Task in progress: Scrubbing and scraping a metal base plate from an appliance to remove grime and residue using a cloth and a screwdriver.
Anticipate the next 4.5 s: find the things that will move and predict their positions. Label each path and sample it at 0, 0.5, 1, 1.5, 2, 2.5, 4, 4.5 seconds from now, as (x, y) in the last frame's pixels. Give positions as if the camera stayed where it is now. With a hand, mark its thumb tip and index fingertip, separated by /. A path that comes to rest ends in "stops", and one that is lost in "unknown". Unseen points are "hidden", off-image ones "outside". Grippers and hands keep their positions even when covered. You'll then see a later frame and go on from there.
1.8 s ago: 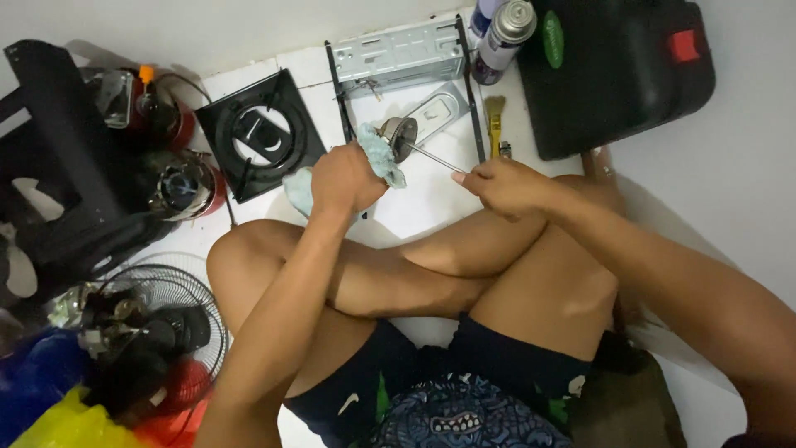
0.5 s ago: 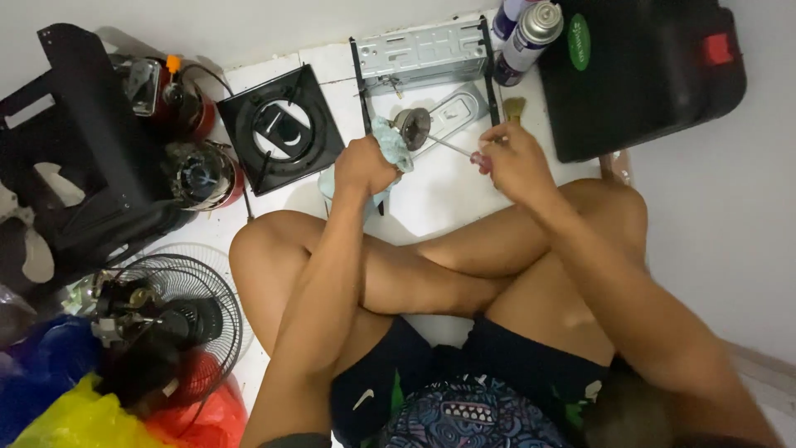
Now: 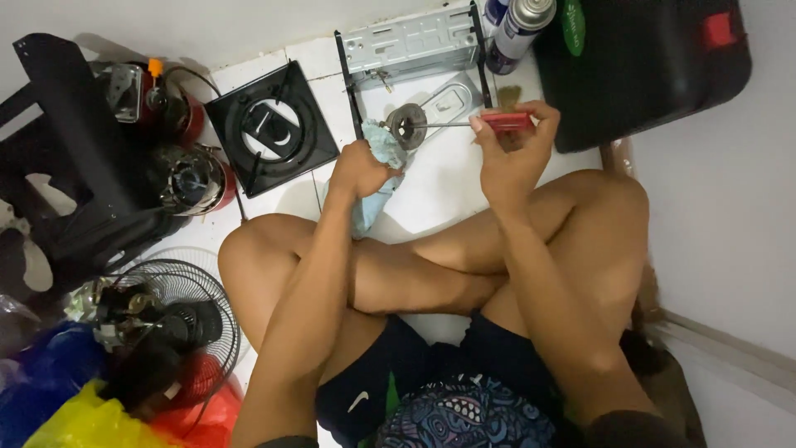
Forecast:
red-handled screwdriver: (473, 123) (460, 143) (462, 145) (463, 138) (465, 136) (463, 136) (470, 138) (458, 138)
light blue cloth: (379, 165) (369, 165) (374, 163) (369, 161) (371, 153) (368, 152) (374, 154) (370, 147)
metal burner body with tube: (399, 128) (390, 132) (396, 138) (389, 132) (388, 125) (386, 122) (390, 118) (380, 108)
round metal burner cap: (409, 126) (400, 130) (405, 138) (398, 132) (398, 125) (395, 122) (398, 113) (390, 104)
left hand: (397, 165)/(377, 172) (390, 171)/(367, 165) (390, 177)/(373, 172) (379, 172)/(361, 172) (381, 167)/(365, 160) (376, 164)/(364, 155) (390, 161)/(369, 165) (379, 149)/(366, 149)
right hand: (470, 117)/(515, 107) (461, 153)/(467, 148) (484, 135)/(479, 138) (477, 145)/(481, 139) (479, 146)/(481, 134) (482, 142)/(486, 128) (485, 155)/(500, 143) (490, 148)/(478, 138)

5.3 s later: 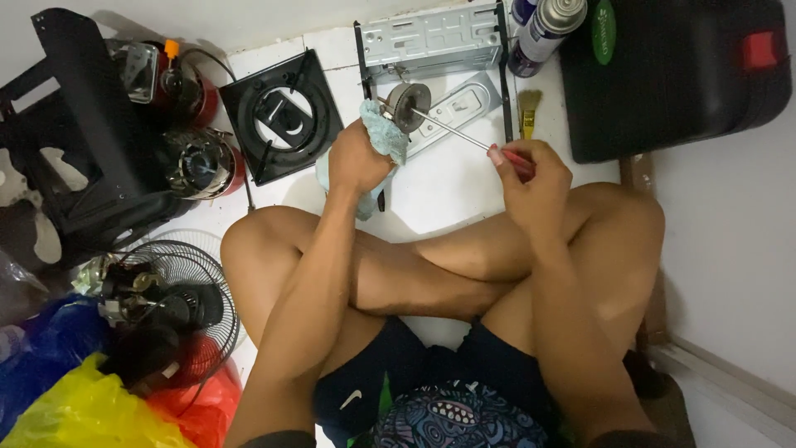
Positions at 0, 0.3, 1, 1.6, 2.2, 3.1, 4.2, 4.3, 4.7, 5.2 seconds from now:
light blue cloth: (384, 144) (385, 148) (387, 153) (386, 148) (393, 166) (385, 165) (394, 161) (395, 160) (394, 167) (397, 169)
metal burner body with tube: (400, 108) (400, 108) (403, 108) (397, 98) (412, 115) (383, 99) (410, 110) (411, 108) (411, 111) (423, 122)
round metal burner cap: (412, 107) (410, 104) (408, 103) (403, 91) (417, 112) (384, 93) (415, 105) (416, 104) (414, 107) (428, 120)
left hand: (391, 147)/(382, 145) (396, 148)/(383, 145) (401, 149)/(395, 127) (397, 140)/(385, 135) (408, 156)/(403, 144) (400, 135)/(394, 124) (410, 147)/(403, 128) (411, 148)/(404, 128) (411, 149)/(404, 132) (414, 161)/(410, 145)
right hand: (492, 155)/(502, 154) (492, 160)/(509, 145) (486, 164)/(498, 154) (483, 170)/(492, 160) (479, 163)/(490, 163) (497, 159)/(505, 163) (481, 158)/(481, 166) (483, 156)/(484, 165) (485, 157)/(481, 166) (501, 158)/(502, 169)

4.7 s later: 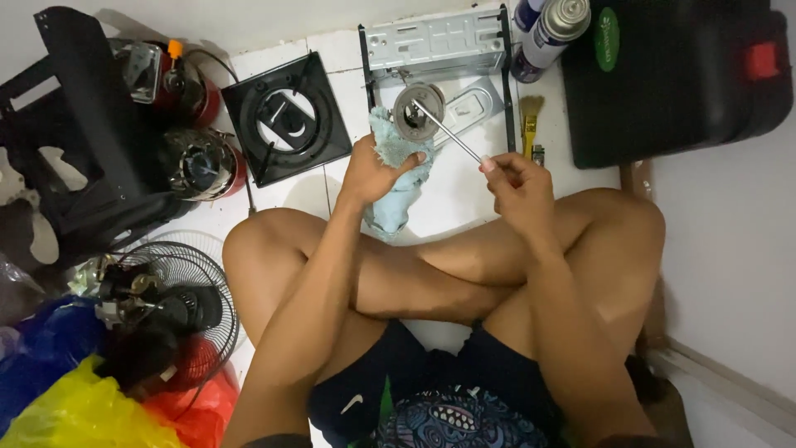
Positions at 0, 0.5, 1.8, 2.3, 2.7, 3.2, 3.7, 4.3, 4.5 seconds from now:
red-handled screwdriver: (473, 153) (489, 160) (485, 154) (490, 157) (496, 154) (451, 135) (362, 91) (344, 79) (343, 79)
light blue cloth: (398, 171) (401, 173) (399, 183) (395, 183) (382, 176) (239, 134) (239, 136) (221, 127) (225, 129)
metal burner body with tube: (415, 115) (428, 126) (425, 124) (425, 127) (407, 119) (167, 65) (187, 64) (152, 62) (159, 62)
round metal burner cap: (419, 111) (433, 124) (436, 124) (438, 122) (446, 111) (402, 95) (328, 56) (315, 44) (310, 41)
left hand: (415, 153)/(408, 135) (418, 164)/(414, 149) (422, 166)/(413, 164) (419, 168)/(403, 168) (404, 159)/(384, 159) (230, 90)/(206, 95) (228, 103)/(233, 107) (196, 95)/(201, 93) (204, 98)/(209, 97)
right hand: (489, 162)/(484, 170) (505, 163)/(505, 174) (499, 156)/(495, 169) (502, 158)/(498, 170) (507, 154)/(504, 165) (460, 134)/(458, 148) (370, 90)/(372, 108) (353, 81)/(353, 97) (351, 80)/(351, 95)

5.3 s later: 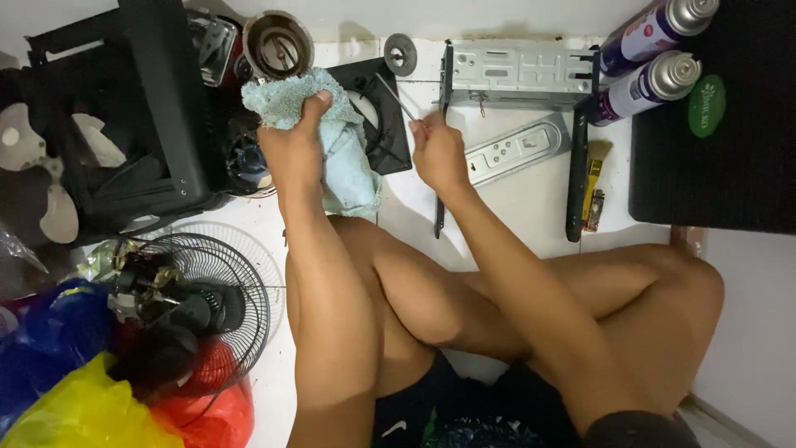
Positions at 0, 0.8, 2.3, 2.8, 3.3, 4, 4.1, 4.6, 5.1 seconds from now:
red-handled screwdriver: (410, 116) (418, 131) (532, 176) (579, 197) (599, 205) (638, 206) (635, 202) stops
light blue cloth: (327, 134) (330, 136) (419, 146) (524, 192) (532, 233) (495, 237) (497, 239) (501, 242) (487, 250)
metal burner body with tube: (277, 47) (275, 49) (435, 69) (571, 136) (587, 173) (542, 227) (547, 231) (556, 233) (552, 245)
left hand: (318, 100)/(312, 92) (319, 99)/(314, 94) (449, 129)/(417, 104) (536, 158)/(499, 146) (563, 216)/(531, 177) (499, 249)/(488, 213) (500, 253)/(489, 213) (489, 241)/(496, 210) (495, 262)/(471, 208)
right hand: (416, 122)/(422, 131) (422, 136)/(427, 142) (544, 182)/(534, 188) (575, 210)/(556, 210) (538, 223)/(567, 215) (604, 203)/(603, 218) (601, 201)/(597, 215) (598, 201)/(594, 213) (599, 202)/(590, 217)

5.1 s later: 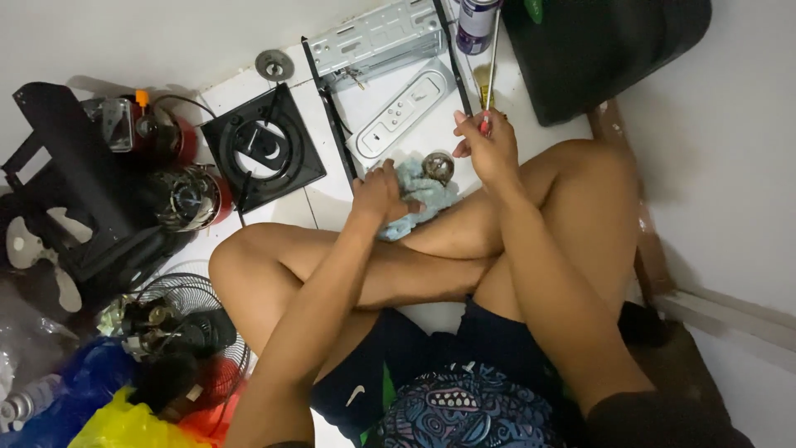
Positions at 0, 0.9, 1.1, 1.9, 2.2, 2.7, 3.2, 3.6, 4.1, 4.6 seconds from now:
light blue cloth: (417, 199) (412, 181) (408, 177) (369, 185) (344, 167) (384, 151) (389, 153) (388, 155) (400, 163) (406, 172)
metal burner body with tube: (437, 169) (451, 171) (434, 167) (427, 153) (427, 153) (427, 153) (427, 153) (427, 153) (440, 174) (450, 191)
oblong silver metal plate: (402, 112) (402, 112) (402, 112) (402, 112) (402, 112) (402, 112) (402, 112) (402, 112) (402, 112) (413, 127)
left hand: (423, 208)/(390, 167) (426, 206)/(411, 167) (416, 188)/(395, 160) (361, 160)/(358, 163) (334, 139)/(324, 130) (438, 190)/(401, 133) (417, 171)/(398, 130) (405, 160)/(395, 129) (421, 181)/(416, 129) (420, 180)/(409, 137)

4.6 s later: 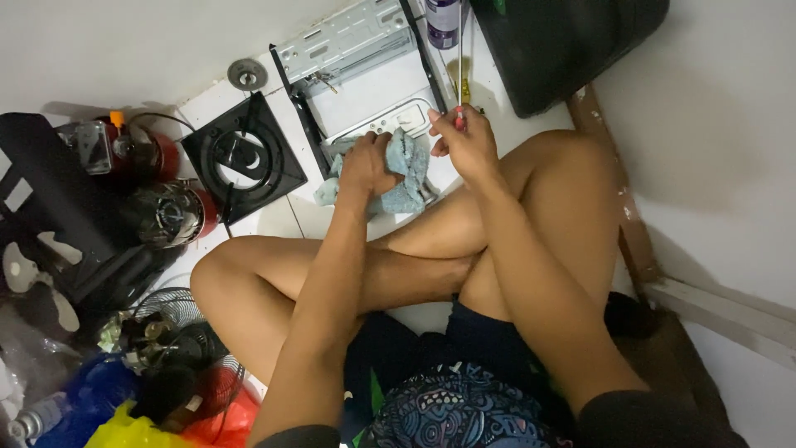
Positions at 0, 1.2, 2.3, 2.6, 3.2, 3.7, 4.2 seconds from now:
red-handled screwdriver: (460, 95) (451, 94) (468, 122) (461, 127) (461, 123) (432, 142) (453, 113)
light blue cloth: (388, 172) (352, 137) (387, 124) (379, 127) (389, 161) (400, 194) (364, 154)
metal burner body with tube: (425, 189) (336, 124) (360, 147) (355, 149) (379, 171) (401, 190) (332, 144)
oblong silver metal plate: (388, 127) (360, 124) stops
left hand: (402, 178)/(389, 136) (337, 154)/(324, 141) (386, 153)/(369, 122) (384, 165)/(364, 119) (396, 191)/(361, 115) (397, 208)/(394, 151) (368, 167)/(330, 131)
right hand: (429, 113)/(441, 127) (433, 108)/(438, 128) (426, 110)/(429, 115) (416, 118)/(407, 117) (414, 140)/(401, 130) (422, 151)/(426, 155) (449, 152)/(471, 143)

